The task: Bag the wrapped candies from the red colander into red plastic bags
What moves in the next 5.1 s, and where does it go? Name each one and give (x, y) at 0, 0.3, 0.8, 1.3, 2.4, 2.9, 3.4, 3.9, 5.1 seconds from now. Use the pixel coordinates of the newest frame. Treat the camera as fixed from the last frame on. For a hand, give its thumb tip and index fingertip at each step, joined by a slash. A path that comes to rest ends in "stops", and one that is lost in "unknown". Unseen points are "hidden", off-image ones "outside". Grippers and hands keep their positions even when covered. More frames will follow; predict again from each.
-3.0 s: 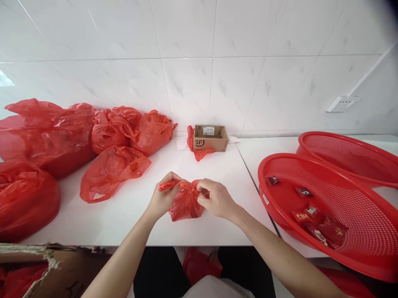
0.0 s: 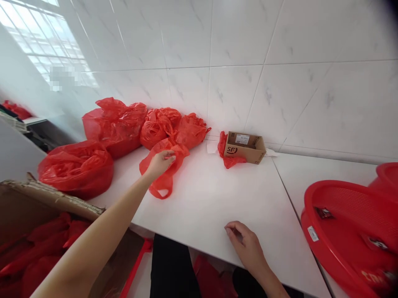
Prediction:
red plastic bag with handles: (163, 168) (184, 190) (188, 186) (234, 191) (223, 192) (226, 190) (215, 186) (211, 198) (210, 229)
left hand: (176, 157)/(174, 153) (188, 163)/(189, 158) (171, 190)/(170, 184) (229, 210)/(218, 187) (212, 205)/(219, 205) (207, 208)/(215, 213) (172, 191)/(181, 184) (191, 188)/(190, 183) (182, 222)/(184, 212)
right hand: (228, 227)/(226, 232) (203, 190)/(195, 185) (224, 190)/(223, 191) (245, 193)/(237, 200) (222, 209)/(216, 199) (227, 198)/(232, 212) (234, 194)/(235, 197) (239, 218)/(235, 202) (311, 210)/(303, 188)

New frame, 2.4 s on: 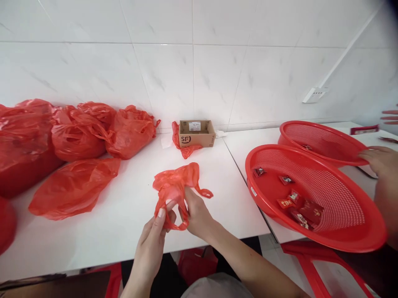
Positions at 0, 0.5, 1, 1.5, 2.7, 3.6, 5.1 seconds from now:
red plastic bag with handles: (177, 189) (180, 186) (172, 185) (172, 198) (177, 229) (200, 235) (195, 232)
handful of large red candy packets: (307, 216) (307, 216) (307, 216) (307, 216) (307, 216) (207, 212) (195, 214)
handful of small wrapped candies: (289, 194) (289, 194) (289, 194) (289, 194) (289, 194) (289, 194) (265, 175)
left hand: (165, 209)/(175, 204) (158, 216)/(169, 217) (110, 215)/(124, 199) (145, 197)/(145, 191) (139, 240)/(142, 227) (174, 233)/(172, 200) (166, 225)/(154, 199)
right hand: (179, 207)/(171, 200) (181, 195)/(189, 206) (194, 185)/(195, 187) (201, 206)/(195, 192) (249, 176)/(243, 160) (199, 243)/(192, 200) (308, 145)/(306, 140)

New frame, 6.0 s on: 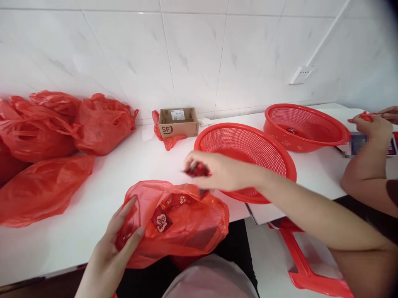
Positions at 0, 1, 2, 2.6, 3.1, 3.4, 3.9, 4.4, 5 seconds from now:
red plastic bag with handles: (174, 225) hidden (159, 224) (157, 213) (120, 218) (139, 231) (160, 226) (146, 219) (143, 232)
handful of small wrapped candies: (198, 172) hidden (137, 229) (137, 229) hidden hidden hidden hidden hidden
right hand: (189, 184)/(181, 176) (202, 153)/(202, 149) (192, 221)/(186, 203) (200, 182)/(196, 179) (207, 149)/(200, 144) (217, 183)/(201, 178) (178, 229)/(162, 214) (194, 199)/(192, 201) (199, 198)/(196, 191)

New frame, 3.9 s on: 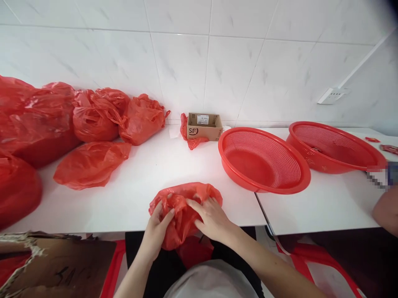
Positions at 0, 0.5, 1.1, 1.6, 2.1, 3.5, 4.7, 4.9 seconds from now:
red plastic bag with handles: (183, 211) (178, 200) (182, 206) (169, 198) (174, 192) (187, 194) (187, 197) (209, 205)
left hand: (177, 207)/(174, 195) (145, 192)/(147, 181) (139, 199)/(135, 208) (73, 159)/(75, 157) (128, 170)/(121, 125) (185, 173)/(185, 177) (168, 167)/(180, 167) (196, 179)/(195, 188)
right hand: (198, 218)/(185, 202) (218, 193)/(215, 195) (226, 191)/(223, 184) (239, 139)/(232, 140) (231, 133)/(223, 135) (187, 152)/(178, 151) (185, 148)/(187, 153) (175, 162)/(173, 165)

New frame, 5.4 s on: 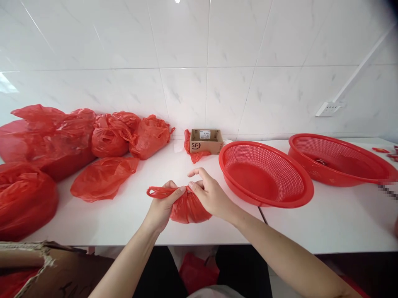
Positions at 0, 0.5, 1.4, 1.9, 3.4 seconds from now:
red plastic bag with handles: (188, 205) (189, 204) (185, 219) (185, 226) (187, 223)
left hand: (185, 187)/(176, 196) (190, 198)/(182, 200) (179, 199)/(183, 197) (183, 194)/(185, 195) (186, 214)/(188, 211)
right hand: (191, 183)/(189, 180) (197, 195)/(192, 187) (195, 202)/(191, 208) (186, 209)/(183, 204) (182, 212)/(190, 209)

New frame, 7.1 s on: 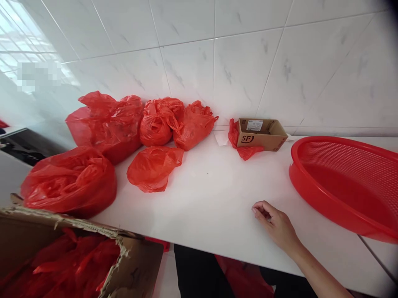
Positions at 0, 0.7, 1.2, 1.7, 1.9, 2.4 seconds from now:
empty red plastic bag: (154, 167) (154, 167) (157, 170) (258, 221) (274, 236) (269, 221)
right hand: (254, 210)/(255, 214) (254, 211)/(255, 216) (258, 212)/(255, 215) (270, 218)/(269, 193) (286, 229)/(272, 213) (359, 190)/(354, 176)

